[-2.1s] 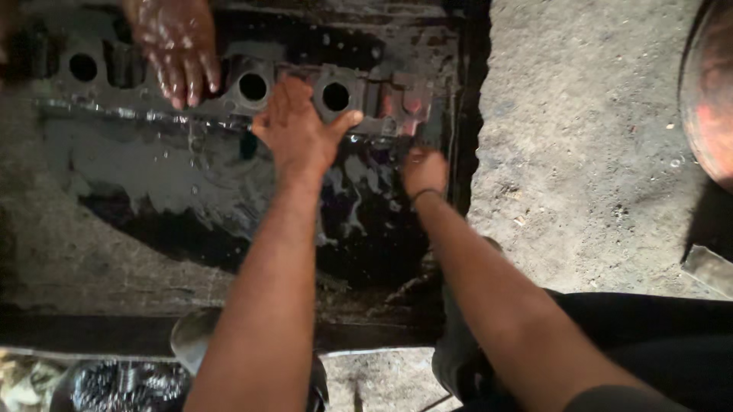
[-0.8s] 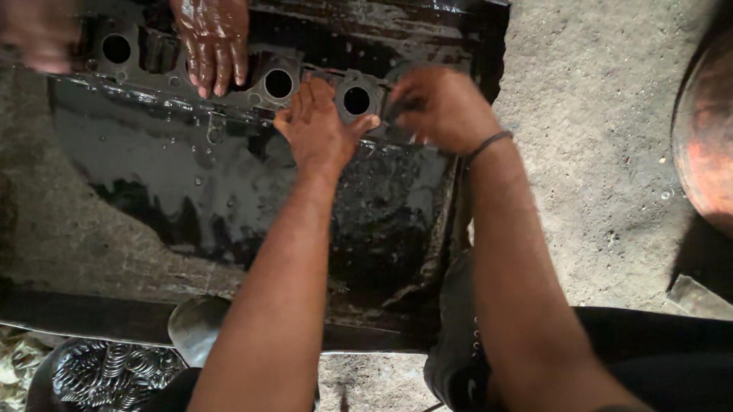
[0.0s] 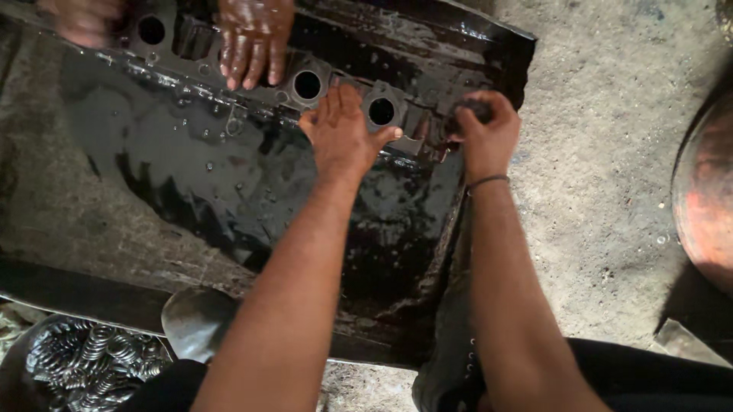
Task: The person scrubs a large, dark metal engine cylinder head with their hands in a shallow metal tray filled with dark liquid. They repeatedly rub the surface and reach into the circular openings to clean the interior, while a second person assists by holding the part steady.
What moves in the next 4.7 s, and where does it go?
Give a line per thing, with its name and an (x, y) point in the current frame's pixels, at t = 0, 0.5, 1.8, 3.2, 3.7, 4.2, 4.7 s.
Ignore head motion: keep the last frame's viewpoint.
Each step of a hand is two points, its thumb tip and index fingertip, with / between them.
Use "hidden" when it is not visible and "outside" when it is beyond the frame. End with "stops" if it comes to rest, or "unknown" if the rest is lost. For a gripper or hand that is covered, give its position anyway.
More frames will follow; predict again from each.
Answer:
small dark scrubbing pad: (473, 112) (424, 106) (384, 90) hidden (391, 161) (298, 122) hidden
left hand: (395, 135)/(347, 88) (396, 134)/(352, 88) (393, 129)/(362, 75) (307, 98)/(252, 78) (287, 119)/(256, 82) (247, 180)/(236, 178) (315, 193)/(313, 200)
right hand: (461, 113)/(467, 101) (417, 109)/(420, 95) (384, 83)/(380, 77) (416, 157)/(419, 148) (386, 161)/(393, 150) (296, 128)/(281, 118) (295, 91)/(278, 81)

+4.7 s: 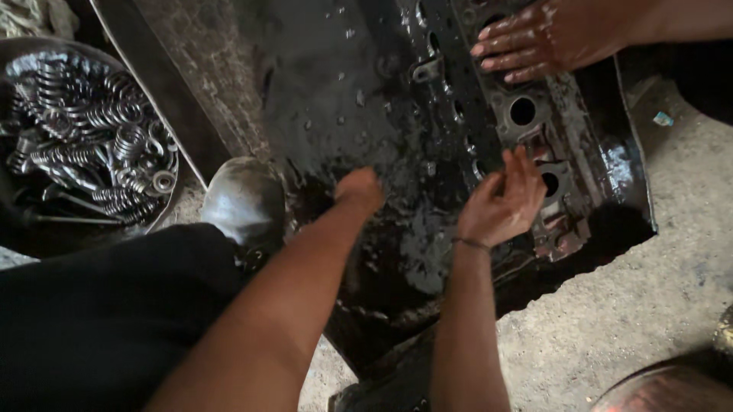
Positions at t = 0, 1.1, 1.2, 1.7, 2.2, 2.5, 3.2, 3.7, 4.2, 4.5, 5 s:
small dark scrubbing pad: hidden (526, 143) (530, 142) (529, 149) (528, 152) (529, 154) (527, 155) (529, 156) (529, 158) (533, 157) (518, 190)
left hand: (378, 186)/(368, 186) (445, 118)/(457, 137) (446, 119)/(455, 143) (460, 128)/(465, 138) (463, 170)/(465, 155) (456, 186)/(460, 149) (470, 170)/(472, 155) (464, 187)/(462, 159) (432, 194)/(456, 155) (467, 183)/(468, 163) (455, 191)/(468, 154)
right hand: (506, 167)/(510, 149) (523, 138)/(536, 134) (526, 138)/(538, 134) (523, 142)/(539, 138) (526, 144)/(540, 139) (525, 146)/(540, 141) (524, 146)/(537, 142) (526, 147)/(540, 143) (526, 150)/(538, 147) (526, 149)/(542, 145) (521, 163)/(519, 160)

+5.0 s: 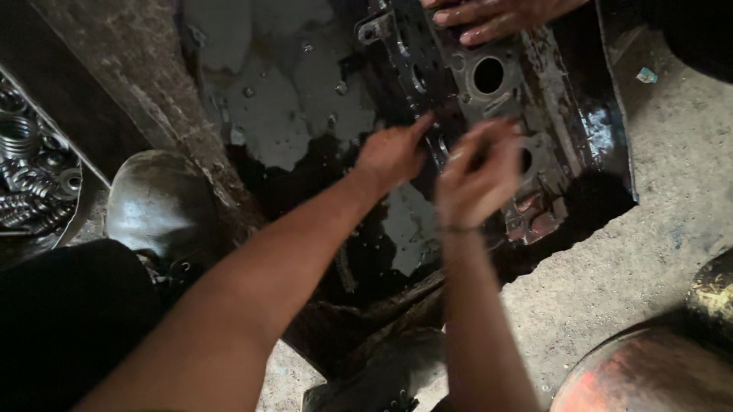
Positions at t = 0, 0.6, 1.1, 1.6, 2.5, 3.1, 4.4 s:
small dark scrubbing pad: (479, 157) (389, 206) (381, 203) (445, 147) (425, 190) (418, 206) (481, 75)
left hand: (417, 159)/(429, 116) (403, 139)/(422, 106) (431, 123)/(431, 116) (417, 117)/(422, 124) (415, 180)/(427, 130) (444, 147)/(445, 127) (438, 142)/(446, 122)
right hand: (481, 126)/(479, 122) (382, 214)/(408, 194) (363, 199)/(369, 189) (425, 155)/(422, 149) (404, 194)/(407, 202) (414, 212)/(429, 194) (462, 78)/(469, 60)

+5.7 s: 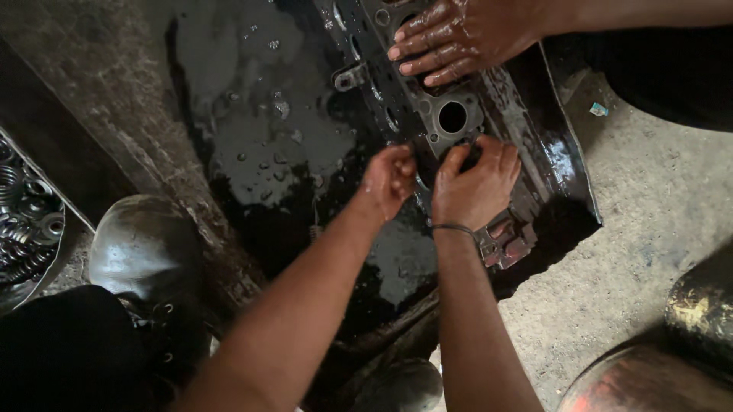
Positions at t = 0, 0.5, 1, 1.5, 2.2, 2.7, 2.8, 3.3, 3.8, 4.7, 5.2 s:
small dark scrubbing pad: (471, 158) (468, 157) (467, 157) (474, 174) (370, 241) (407, 212) (417, 204) (483, 152) (485, 150) (489, 150) (487, 155)
left hand: (405, 145)/(403, 159) (404, 141)/(401, 161) (405, 143)/(404, 156) (384, 162)/(381, 173) (337, 170)/(332, 173) (370, 128)/(375, 137) (381, 126)/(383, 126) (391, 146)/(397, 118) (388, 138)/(383, 137) (340, 153)/(336, 149) (368, 113)/(365, 114)
right hand: (466, 147)/(480, 140) (463, 146)/(478, 139) (462, 147)/(475, 142) (468, 152)/(481, 148) (361, 237)/(374, 239) (445, 144)/(450, 139) (497, 140)/(510, 136) (472, 132)/(502, 128) (474, 131)/(499, 132) (478, 132)/(504, 135) (475, 137)/(499, 139)

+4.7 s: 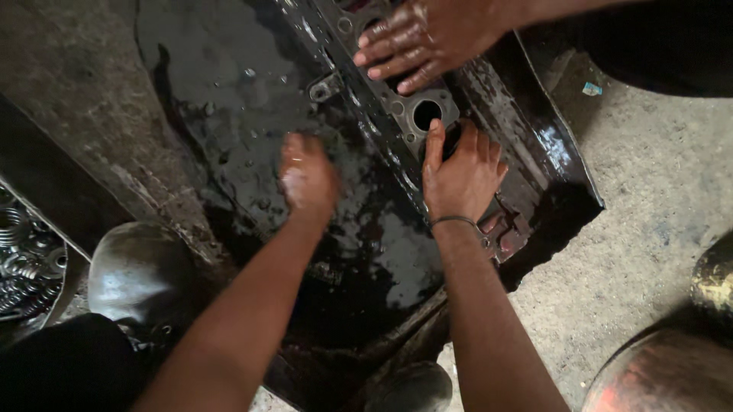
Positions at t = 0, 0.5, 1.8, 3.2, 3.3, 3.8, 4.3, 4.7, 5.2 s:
left hand: (321, 166)/(317, 162) (340, 123)/(338, 125) (336, 152)/(332, 134) (330, 64)/(334, 68) (321, 81)/(333, 75) (338, 70)/(345, 84) (339, 77)/(341, 89) (304, 67)/(311, 65) (306, 93)/(306, 91)

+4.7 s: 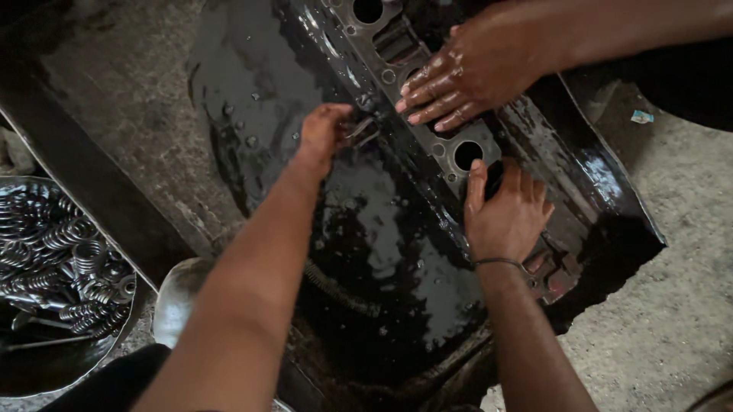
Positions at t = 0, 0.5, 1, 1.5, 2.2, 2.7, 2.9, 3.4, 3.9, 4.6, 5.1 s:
small dark scrubbing pad: (494, 179) (493, 178) (492, 180) (492, 184) (492, 184) (494, 183) (496, 189) (497, 192) stops
left hand: (343, 109)/(349, 106) (346, 131)/(345, 128) (341, 158)/(337, 145) (340, 88)/(349, 83) (355, 103)/(356, 81) (341, 113)/(354, 83) (348, 104)/(348, 85) (331, 143)/(335, 135) (332, 134)/(328, 129) (338, 105)/(334, 67) (348, 82)/(355, 70)
right hand: (476, 161)/(506, 157) (475, 163)/(506, 159) (473, 165)/(505, 159) (475, 166)/(507, 163) (476, 169)/(505, 166) (476, 170)/(506, 168) (479, 173)/(509, 167) (481, 176)/(510, 172) (481, 178)/(510, 176) (480, 182)/(509, 180) (484, 182)/(511, 183)

